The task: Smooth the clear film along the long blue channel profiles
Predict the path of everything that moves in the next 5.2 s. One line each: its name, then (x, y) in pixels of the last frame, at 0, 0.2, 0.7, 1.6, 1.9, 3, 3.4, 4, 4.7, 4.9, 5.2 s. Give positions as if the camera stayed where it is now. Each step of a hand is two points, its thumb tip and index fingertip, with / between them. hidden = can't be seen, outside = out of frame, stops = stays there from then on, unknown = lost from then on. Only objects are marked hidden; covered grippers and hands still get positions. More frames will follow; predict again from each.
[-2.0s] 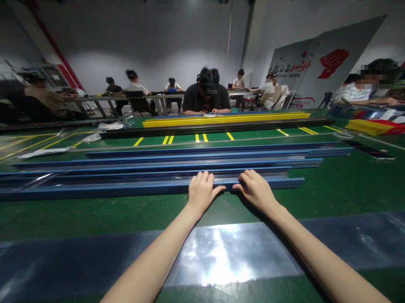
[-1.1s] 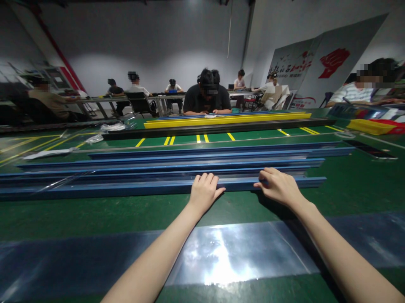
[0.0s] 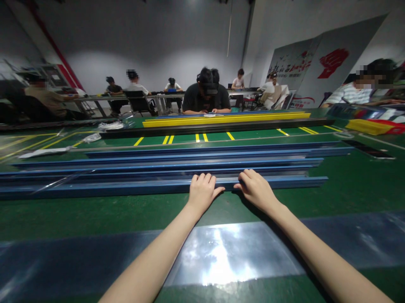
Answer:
long blue channel profile lined with clear film: (146, 181) (146, 181) (157, 181) (161, 181) stops
right hand: (235, 184)/(240, 184) (236, 184)/(240, 184) (248, 182)/(253, 183) (247, 184)/(248, 186) (247, 185)/(250, 188) (247, 185)/(245, 181) stops

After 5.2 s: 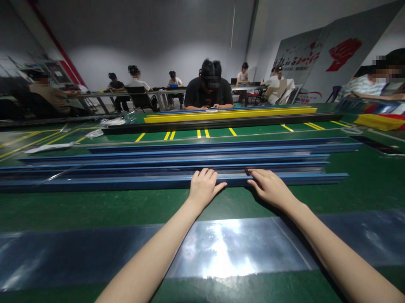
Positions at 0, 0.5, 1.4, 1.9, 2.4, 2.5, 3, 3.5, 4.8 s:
long blue channel profile lined with clear film: (164, 177) (164, 176) (164, 176) (164, 176) (164, 176) (164, 177) (162, 176) (164, 176) (181, 176)
right hand: (249, 181)/(247, 177) (250, 181)/(247, 176) (250, 181)/(247, 176) (249, 181)/(247, 176) (249, 181)/(247, 176) (249, 181)/(245, 176) (239, 180)/(240, 181) (246, 178)/(246, 181) (239, 180)/(244, 181)

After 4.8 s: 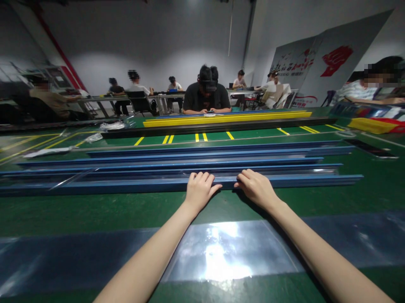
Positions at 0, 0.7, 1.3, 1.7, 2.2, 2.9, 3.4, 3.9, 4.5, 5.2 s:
long blue channel profile lined with clear film: (179, 179) (197, 177) stops
left hand: (221, 186)/(213, 182) (221, 187)/(215, 174) (220, 186)/(212, 180) stops
right hand: (235, 183)/(241, 184) (251, 180)/(256, 183) (241, 184)/(243, 181) (239, 186)/(236, 178) (239, 186)/(235, 177) (238, 182)/(235, 177) (238, 182)/(235, 175) stops

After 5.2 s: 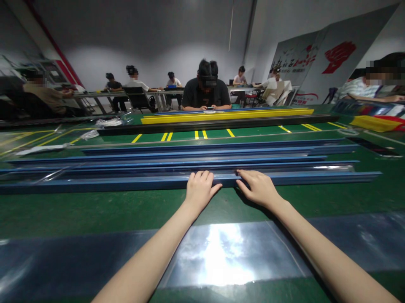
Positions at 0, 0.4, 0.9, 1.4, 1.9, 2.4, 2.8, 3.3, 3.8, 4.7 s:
long blue channel profile lined with clear film: (194, 176) (194, 176) (194, 176) (194, 176) (195, 176) (194, 176) (196, 176) (209, 176) (213, 176) (227, 176)
right hand: (238, 181)/(236, 172) (238, 181)/(236, 173) (238, 181)/(237, 172) (239, 181)/(236, 172) (239, 181)/(236, 173) (242, 180)/(243, 183) (245, 178)/(247, 182) (265, 179)/(266, 180) (251, 182)/(255, 180) (255, 180)/(260, 179)

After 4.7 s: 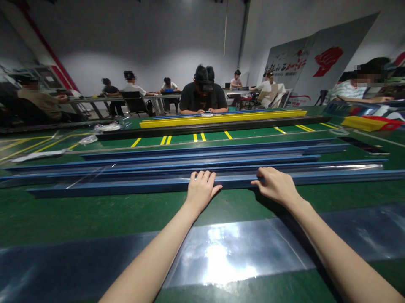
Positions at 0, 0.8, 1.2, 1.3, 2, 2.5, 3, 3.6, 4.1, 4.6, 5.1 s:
left hand: (221, 186)/(215, 176) (221, 186)/(212, 182) stops
right hand: (253, 180)/(258, 179) (245, 183)/(250, 182) (245, 182)/(248, 182) (244, 182)/(246, 182) (244, 182)/(241, 176) (245, 182)/(241, 175) (244, 182)/(241, 175) (244, 182)/(242, 176) (244, 182)/(241, 177) (244, 181)/(245, 181) (244, 182)/(245, 182)

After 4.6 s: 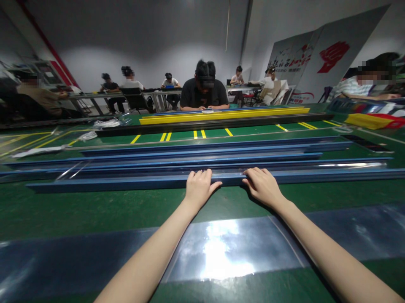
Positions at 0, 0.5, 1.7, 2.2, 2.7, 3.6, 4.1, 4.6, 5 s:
long blue channel profile lined with clear film: (227, 175) (226, 175) (227, 174) (227, 175) (235, 174) (249, 173) (249, 173) (255, 173) (260, 172)
right hand: (244, 179)/(245, 178) (244, 179)/(245, 179) (242, 180)/(242, 179) (234, 179)/(240, 180) (241, 178)/(247, 180) (246, 180)/(251, 177) (243, 178)/(246, 179) (250, 177)/(253, 179) (253, 178)/(258, 178)

